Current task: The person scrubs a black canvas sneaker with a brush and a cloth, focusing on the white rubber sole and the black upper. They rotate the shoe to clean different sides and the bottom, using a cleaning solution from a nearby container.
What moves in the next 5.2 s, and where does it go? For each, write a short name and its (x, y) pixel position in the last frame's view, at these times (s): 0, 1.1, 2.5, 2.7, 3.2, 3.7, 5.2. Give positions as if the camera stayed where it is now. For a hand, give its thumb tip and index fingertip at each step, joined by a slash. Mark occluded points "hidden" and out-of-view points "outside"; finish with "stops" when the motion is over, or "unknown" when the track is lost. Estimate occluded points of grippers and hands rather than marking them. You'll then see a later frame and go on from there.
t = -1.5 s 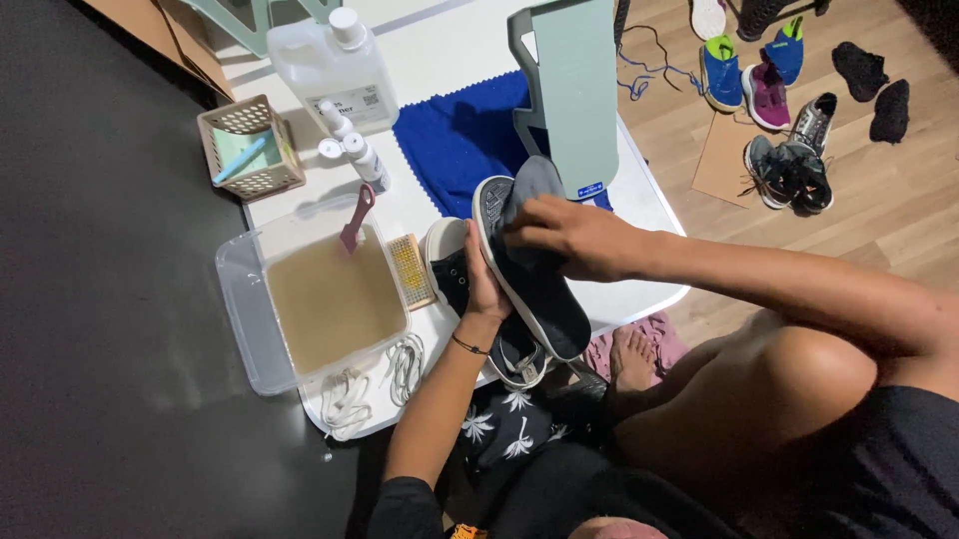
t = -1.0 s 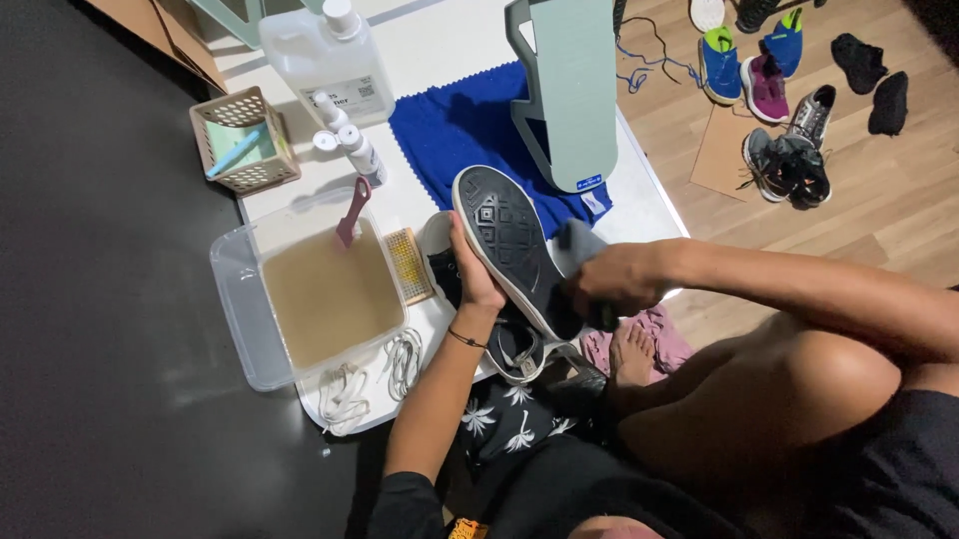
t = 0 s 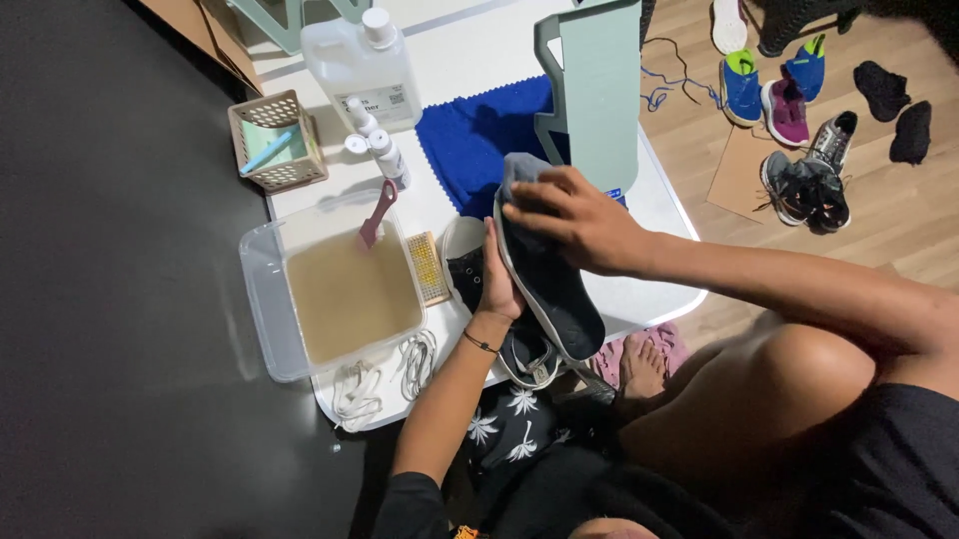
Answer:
black canvas sneaker with white sole: (547, 273) (536, 262) (528, 254) stops
dark gray and yellow cloth: (527, 187) (608, 276) (566, 285) (582, 308) (654, 306) (571, 288) (616, 316)
left hand: (482, 216)/(524, 204) (461, 211)/(498, 198) (459, 211)/(493, 196) (458, 208)/(491, 197) (458, 203)/(490, 192) (468, 200)/(497, 189) (452, 223)/(496, 192)
right hand: (557, 228)/(507, 209) (627, 344)/(610, 350) (591, 301)/(552, 270) (603, 318)/(566, 301) (654, 307)/(655, 304) (573, 289)/(543, 257) (607, 331)/(610, 287)

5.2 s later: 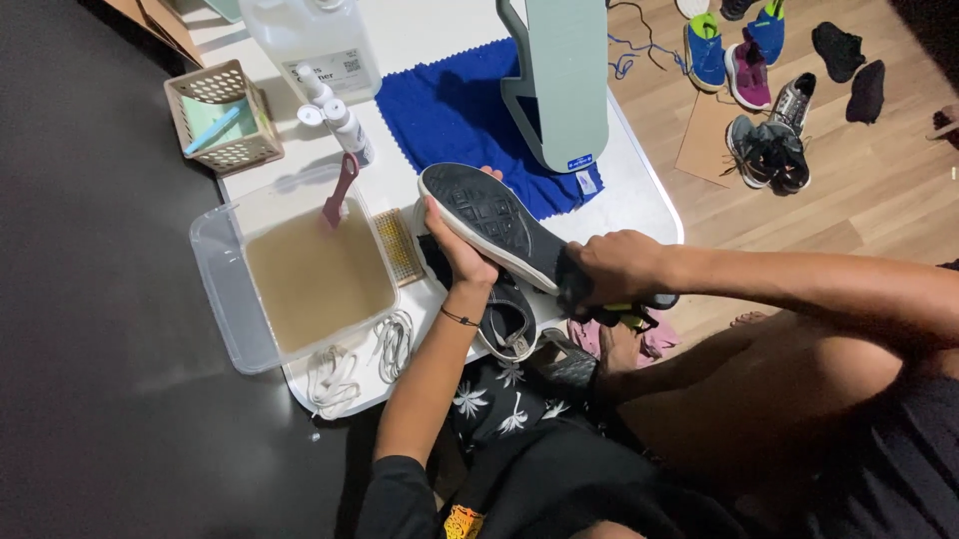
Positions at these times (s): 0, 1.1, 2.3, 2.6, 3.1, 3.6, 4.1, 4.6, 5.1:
black canvas sneaker with white sole: (505, 231) (502, 245) (531, 243) (529, 245) (525, 247) (506, 233) (511, 233) (524, 235) (526, 243)
dark gray and yellow cloth: (592, 292) (592, 271) (563, 165) (536, 188) (534, 203) (580, 280) (610, 279) (566, 222) (553, 233)
left hand: (420, 203)/(464, 169) (419, 201)/(474, 163) (462, 191)/(501, 182) (455, 193)/(489, 176) (450, 191)/(474, 173) (433, 189)/(451, 173) (462, 193)/(456, 177) (472, 189)/(465, 162) (510, 208)/(470, 157)
right hand: (583, 307)/(585, 263) (597, 255)/(563, 231) (566, 171)/(545, 128) (555, 205)/(514, 144) (568, 228)/(533, 171) (599, 286)/(581, 267) (616, 285)/(614, 272) (591, 230)/(546, 180) (578, 245)/(525, 182)

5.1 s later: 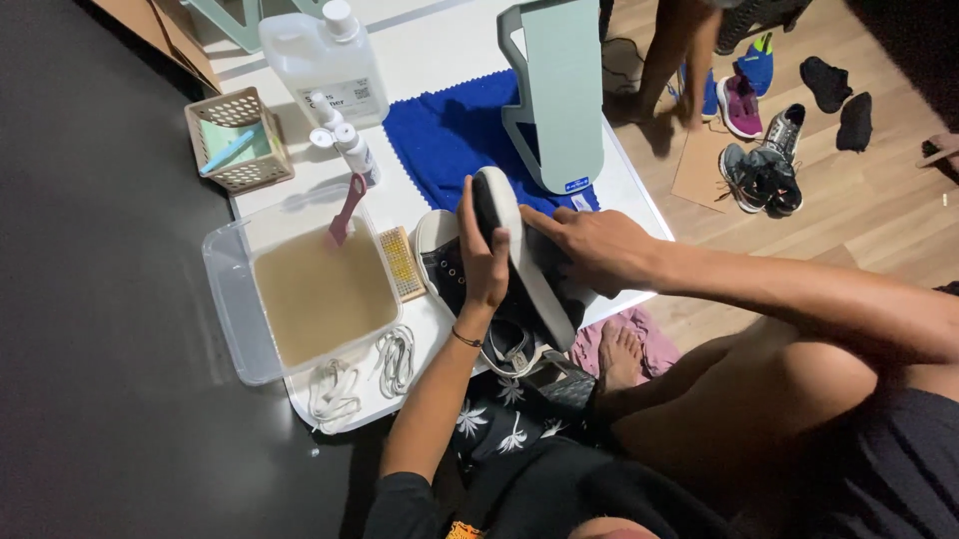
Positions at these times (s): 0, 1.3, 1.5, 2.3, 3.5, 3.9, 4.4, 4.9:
black canvas sneaker with white sole: (524, 260) (524, 275) (527, 277) (530, 288) (532, 281) stops
dark gray and yellow cloth: (550, 252) (549, 161) (517, 191) (472, 206) (474, 187) (502, 168) (522, 163) (510, 174)
left hand: (509, 227)/(471, 180) (505, 230)/(480, 179) (505, 234)/(474, 182) (520, 253)/(475, 200) (533, 259)/(465, 187) (529, 264)/(466, 190) (508, 246)/(488, 187) (488, 224)/(482, 194)
right hand: (574, 264)/(523, 204) (572, 192)/(559, 107) (534, 224)/(522, 142) (485, 234)/(458, 193) (478, 192)/(465, 160) (487, 162)/(481, 152) (505, 158)/(498, 145) (500, 182)/(487, 150)

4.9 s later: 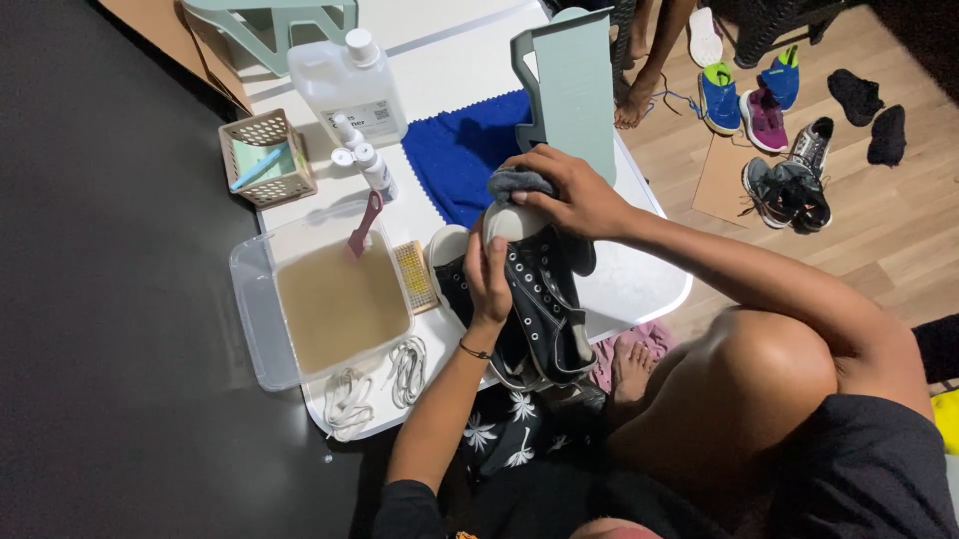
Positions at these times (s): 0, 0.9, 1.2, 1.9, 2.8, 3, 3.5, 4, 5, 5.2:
black canvas sneaker with white sole: (539, 290) (513, 272) (511, 271) (517, 274) (516, 273) (513, 271) (520, 237) (519, 254) (514, 255) (512, 255)
dark gray and yellow cloth: (524, 189) (607, 280) (624, 302) (590, 263) (572, 250) (574, 256) (555, 209) (548, 201) (623, 279) (619, 279)
left hand: (503, 237)/(498, 208) (442, 228)/(442, 212) (441, 230)/(443, 216) (459, 225)/(465, 204) (454, 229)/(456, 209) (450, 233)/(452, 212) (466, 224)/(455, 206) (453, 235)/(451, 211) stops
right hand: (515, 196)/(502, 165) (582, 295)/(574, 290) (615, 324)/(605, 317) (567, 241)/(544, 226) (548, 250)/(543, 240) (553, 269)/(552, 256) (554, 243)/(555, 207) (531, 228)/(530, 180) (636, 276)/(603, 282) (632, 278)/(597, 276)

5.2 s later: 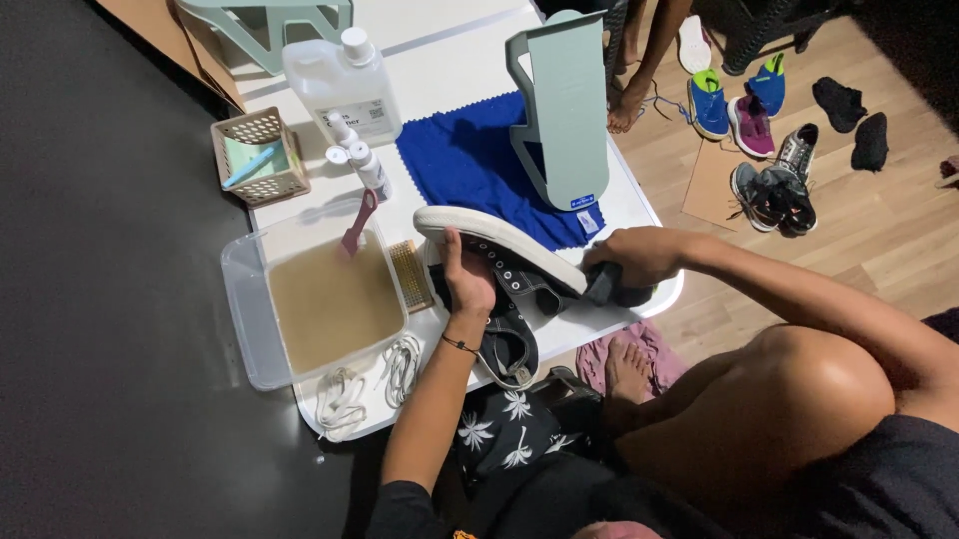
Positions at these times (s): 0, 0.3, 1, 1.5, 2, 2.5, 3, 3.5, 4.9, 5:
black canvas sneaker with white sole: (505, 258) (500, 257) (504, 258) (507, 265) (504, 269) (504, 263) (509, 262) (517, 262) (532, 280) (532, 280)
dark gray and yellow cloth: (611, 281) (612, 280) (625, 283) (582, 269) (557, 257) (553, 242) (545, 219) (532, 183) (486, 202) (485, 202)
left hand: (447, 231)/(449, 216) (432, 232)/(445, 213) (415, 228)/(446, 213) (430, 232)/(453, 209) (432, 237)/(451, 202) (439, 232)/(451, 217) (460, 230)/(460, 215) (476, 234)/(468, 206) (493, 239)/(500, 212) (492, 238)/(504, 217)
right hand: (624, 281)/(590, 278) (621, 282)/(591, 268) (602, 278)/(584, 266) (569, 259)/(555, 251) (540, 248)/(522, 223) (546, 233)/(524, 205) (545, 209)/(523, 179) (534, 176)/(512, 158) (506, 247)/(468, 209) (528, 257)/(472, 215)

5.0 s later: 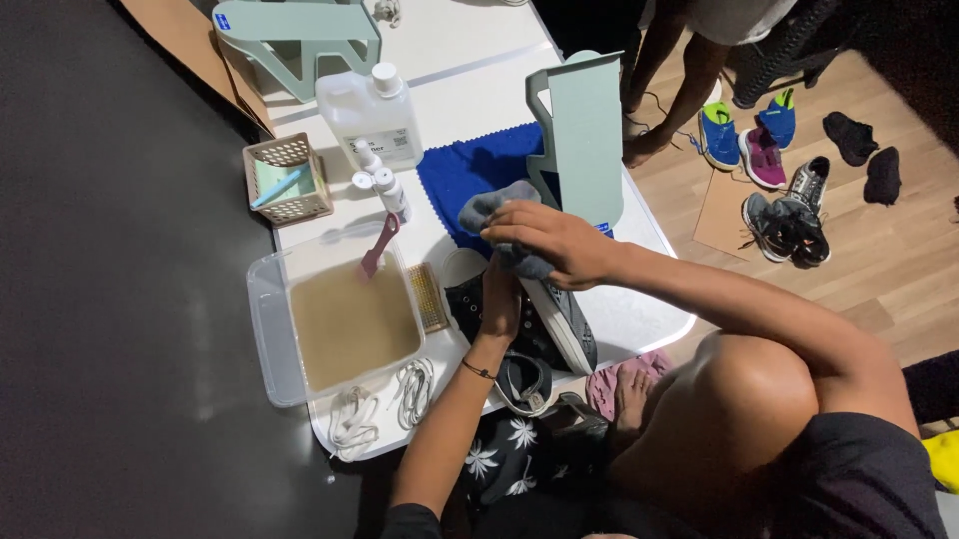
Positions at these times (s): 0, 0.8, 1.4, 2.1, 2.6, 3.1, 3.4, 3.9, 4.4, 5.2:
black canvas sneaker with white sole: (545, 299) (551, 298) (550, 297) (551, 292) (522, 285) (513, 283) (516, 283) (518, 276) stops
dark gray and yellow cloth: (505, 222) (502, 215) (500, 218) (535, 196) (568, 259) (580, 273) (596, 284) stops
left hand: (507, 257)/(519, 237) (519, 255)/(511, 220) (518, 256)/(511, 222) (523, 262)/(514, 220) (481, 259)/(473, 228) (459, 247)/(448, 228) (462, 243)/(450, 227) (473, 240)/(462, 222) stops
right hand: (545, 275)/(491, 234) (520, 225)/(489, 182) (514, 239)/(495, 191) (525, 204)/(516, 185) (556, 260)/(537, 236) (585, 276)/(559, 269) (598, 288)/(576, 286) (618, 278)/(570, 269) (617, 275)/(566, 257) (611, 278)/(561, 257)

